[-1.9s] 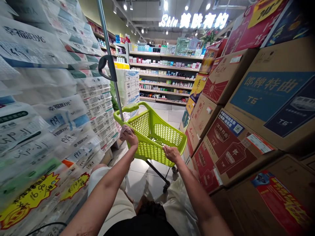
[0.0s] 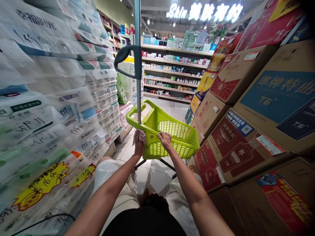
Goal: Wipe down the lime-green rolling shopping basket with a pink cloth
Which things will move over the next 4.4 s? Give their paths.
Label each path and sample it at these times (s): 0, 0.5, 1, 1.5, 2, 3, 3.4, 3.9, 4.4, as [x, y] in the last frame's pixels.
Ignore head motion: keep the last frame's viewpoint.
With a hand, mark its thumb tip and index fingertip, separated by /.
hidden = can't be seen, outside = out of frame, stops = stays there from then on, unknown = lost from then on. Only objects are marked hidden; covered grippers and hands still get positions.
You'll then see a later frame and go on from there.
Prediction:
pink cloth: [139, 136] [129, 125] [137, 124] [133, 125] [131, 127] [137, 134] [135, 132] [129, 128] [137, 122]
left hand: [145, 139]/[142, 131] [135, 122]/[136, 122] [140, 132]/[139, 129] [142, 131]/[146, 129] [140, 133]/[141, 128] [146, 140]/[144, 132] [141, 133]/[142, 128] [131, 124]/[130, 120] [139, 117]/[139, 115]
right hand: [158, 133]/[157, 134] [160, 137]/[162, 135] [167, 139]/[163, 134] [166, 135]/[162, 132] [152, 126]/[146, 131] [162, 129]/[154, 134] [164, 127]/[156, 132] [164, 131]/[156, 135] [172, 132]/[164, 134]

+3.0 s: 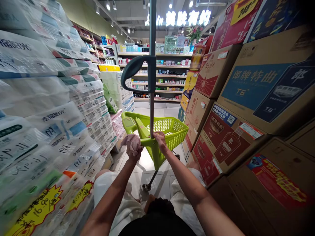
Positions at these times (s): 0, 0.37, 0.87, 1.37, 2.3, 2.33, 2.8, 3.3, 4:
pink cloth: [132, 142] [130, 140] [123, 137] [130, 130] [134, 121] [134, 121] [133, 119] [138, 136] [128, 126]
left hand: [142, 146]/[139, 139] [136, 141]/[137, 135] [125, 133]/[124, 129] [131, 125]/[132, 123] [137, 119]/[139, 118] [138, 119]/[140, 119] [144, 115]/[142, 115] [155, 129]/[151, 126] [137, 123]/[139, 126]
right hand: [156, 133]/[149, 139] [157, 130]/[151, 137] [158, 134]/[152, 139] [165, 134]/[159, 138] [158, 138]/[155, 136] [158, 138]/[155, 136] [159, 139]/[156, 136] [163, 140]/[159, 138] [176, 138]/[170, 139]

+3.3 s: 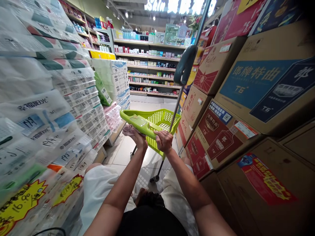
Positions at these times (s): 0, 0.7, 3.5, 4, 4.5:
lime-green rolling shopping basket: [155, 127] [152, 131] [149, 132] stops
pink cloth: [130, 131] [120, 119] [127, 131] [125, 140] [133, 152]
left hand: [149, 124]/[145, 120] [130, 117]/[132, 120] [134, 127]/[134, 125] [126, 135]/[123, 132] [127, 141]/[132, 143]
right hand: [156, 136]/[152, 133] [169, 135]/[163, 135] [162, 126]/[161, 126] [165, 125]/[164, 125] [165, 125]/[163, 125]

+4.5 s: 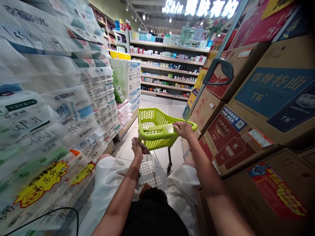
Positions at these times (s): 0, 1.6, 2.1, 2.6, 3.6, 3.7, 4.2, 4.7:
pink cloth: [142, 147] hidden hidden hidden [147, 129] [148, 129] [143, 125] [145, 127]
right hand: [175, 125]/[173, 125] [163, 133]/[164, 141] [160, 134]/[162, 142] [161, 136]/[163, 143] [170, 137]/[173, 144] [171, 137]/[174, 145] [173, 137]/[176, 144] [175, 136]/[177, 143]

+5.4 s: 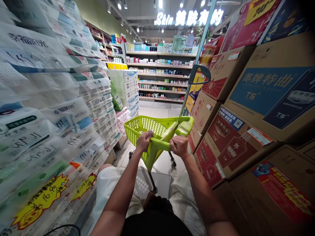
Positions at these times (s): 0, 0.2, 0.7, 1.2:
pink cloth: [147, 136] [135, 132] [141, 144] [143, 142]
left hand: [150, 135]/[151, 135] [140, 133]/[140, 132] [146, 144]/[145, 142] [146, 143]/[147, 141]

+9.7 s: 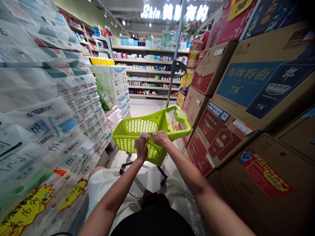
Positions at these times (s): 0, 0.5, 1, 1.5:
pink cloth: hidden [141, 139] [126, 142] [118, 147]
right hand: [155, 136]/[153, 137] [158, 135]/[156, 136] [161, 135]/[158, 135] [167, 133]/[164, 134]

